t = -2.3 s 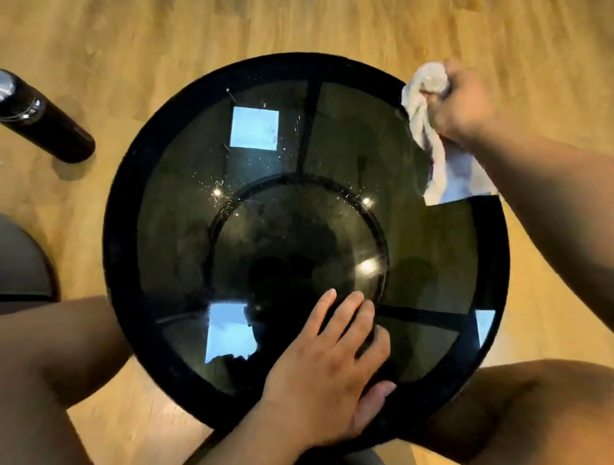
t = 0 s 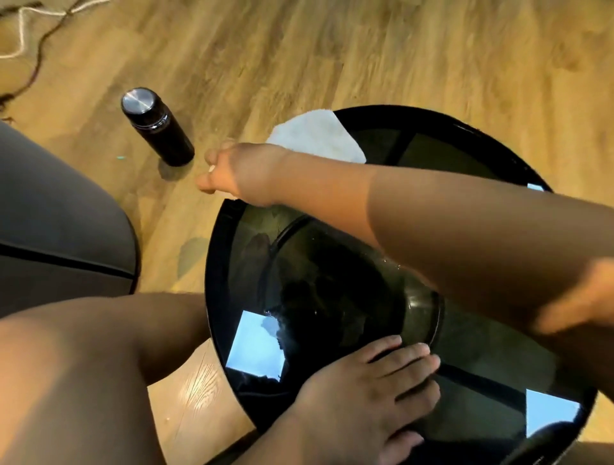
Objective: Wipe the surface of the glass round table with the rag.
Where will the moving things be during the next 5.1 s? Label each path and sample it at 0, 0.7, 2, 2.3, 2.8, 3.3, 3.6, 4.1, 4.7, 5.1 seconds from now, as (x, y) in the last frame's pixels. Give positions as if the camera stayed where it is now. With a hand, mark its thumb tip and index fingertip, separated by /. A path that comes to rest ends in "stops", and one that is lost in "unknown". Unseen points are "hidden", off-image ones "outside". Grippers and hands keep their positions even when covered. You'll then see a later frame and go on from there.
white cloth rag: (312, 137) (541, 214) (477, 154) (368, 102) (285, 91) (464, 399) (472, 301) (493, 212) (412, 316) (379, 283)
left hand: (415, 425)/(428, 377) (417, 419)/(434, 373) (264, 241)/(247, 202) (262, 241)/(244, 200) (250, 239)/(222, 199) (245, 254)/(211, 231) (248, 254)/(211, 233) (248, 253)/(214, 231) stops
right hand: (225, 172)/(214, 176) (561, 210)/(567, 207) (444, 131)/(436, 119) (313, 137)/(289, 115) (315, 64)/(277, 6) (436, 404)/(479, 353) (477, 325)/(478, 288) (490, 219)/(502, 205) (429, 310)/(437, 299) (351, 298)/(366, 298)

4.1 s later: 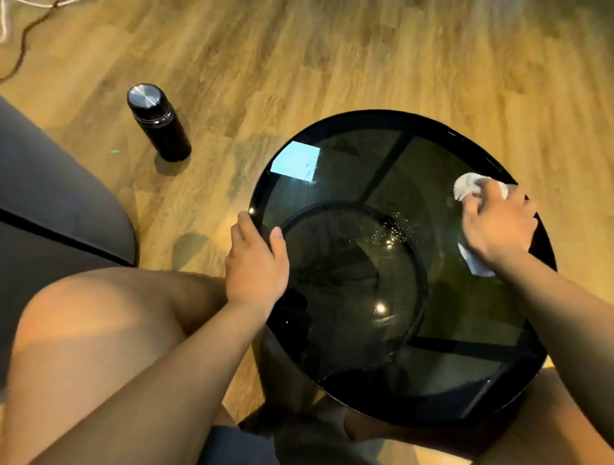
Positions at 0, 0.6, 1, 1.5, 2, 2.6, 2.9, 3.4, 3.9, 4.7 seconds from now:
white cloth rag: (470, 197) (410, 279) (387, 249) (472, 265) (380, 260) (327, 279) (459, 257) (394, 276) (314, 264) (359, 187)
right hand: (469, 201)/(476, 192) (426, 271)/(430, 265) (365, 262)/(374, 265) (475, 223)/(480, 225) (389, 255)/(392, 254) (336, 293)/(341, 288) (449, 226)/(456, 227) (403, 274)/(405, 266) (308, 294)/(312, 273) (357, 177)/(361, 173)

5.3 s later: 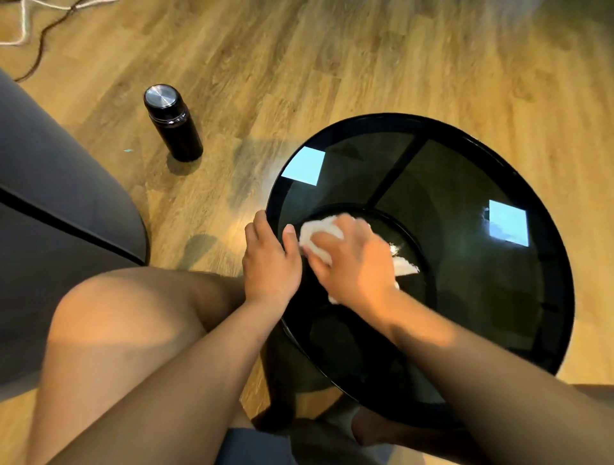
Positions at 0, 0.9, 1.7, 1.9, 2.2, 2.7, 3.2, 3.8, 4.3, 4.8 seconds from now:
white cloth rag: (321, 238) (392, 301) (308, 162) (293, 248) (370, 362) (349, 147) (348, 202) (366, 226) (384, 129) (379, 354)
left hand: (287, 226)/(262, 209) (282, 220)/(266, 210) (262, 219)/(265, 208) (264, 218)/(274, 211) (258, 220)/(270, 217) (260, 222)/(274, 226) (261, 216)/(272, 226) (261, 219)/(272, 232) (263, 210)/(274, 226) (263, 210)/(273, 225)
right hand: (308, 248)/(319, 249) (370, 330)/(372, 309) (302, 164)/(304, 153) (284, 266)/(283, 251) (361, 400)/(358, 379) (339, 136)/(351, 123) (343, 203)/(351, 195) (365, 219)/(369, 213) (390, 109)/(400, 112) (367, 384)/(376, 375)

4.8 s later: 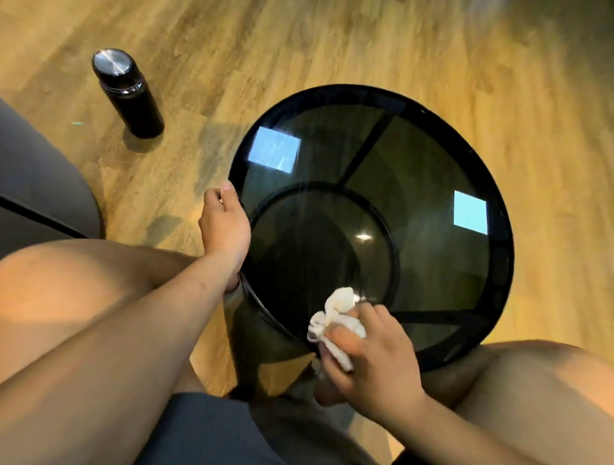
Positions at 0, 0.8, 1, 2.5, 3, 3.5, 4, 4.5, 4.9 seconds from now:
white cloth rag: (338, 324) (381, 118) (376, 127) (400, 171) (365, 299) (432, 152) (469, 247) (311, 329) (466, 239)
right hand: (324, 352)/(334, 344) (385, 89)/(396, 100) (382, 103)/(394, 103) (410, 157)/(420, 157) (368, 290)/(380, 283) (439, 132)/(450, 134) (475, 230)/(476, 231) (323, 325)/(335, 317) (471, 213)/(482, 223)

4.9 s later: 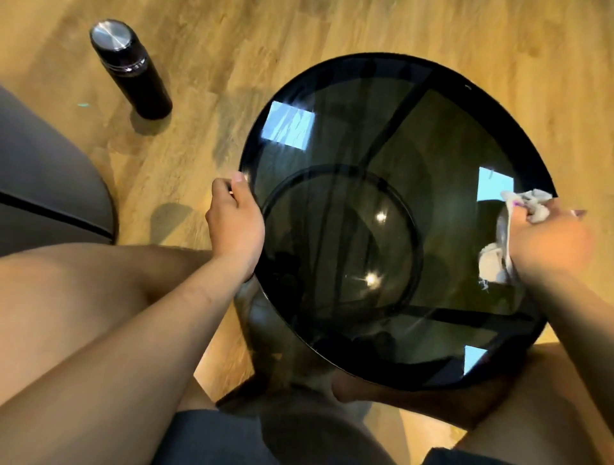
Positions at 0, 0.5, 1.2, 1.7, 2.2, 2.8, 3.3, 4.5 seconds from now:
white cloth rag: (507, 235) (303, 295) (274, 262) (511, 214) (344, 282) (326, 206) (490, 215) (305, 218)
right hand: (516, 207)/(526, 217) (301, 300)/(314, 286) (268, 277)/(283, 263) (517, 204)/(528, 205) (362, 275)/(372, 258) (308, 227)/(321, 214) (494, 196)/(510, 190) (299, 247)/(302, 229)

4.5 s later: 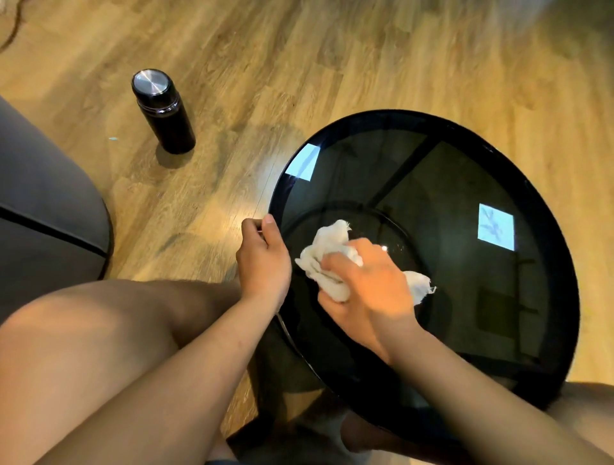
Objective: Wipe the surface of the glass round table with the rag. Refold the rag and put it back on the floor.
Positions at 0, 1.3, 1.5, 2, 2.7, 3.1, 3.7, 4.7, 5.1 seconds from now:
white cloth rag: (331, 261) (409, 163) (431, 201) (502, 327) (467, 388) (473, 452) (454, 404) (418, 391) (427, 390)
left hand: (264, 215)/(272, 231) (264, 216)/(273, 236) (265, 216)/(273, 236) (263, 217)/(269, 234) (473, 383)/(440, 355) (494, 455)/(466, 407) (424, 387)/(416, 340) (384, 360)/(384, 331) (349, 336)/(328, 288)
right hand: (325, 289)/(328, 271) (414, 130)/(410, 119) unknown

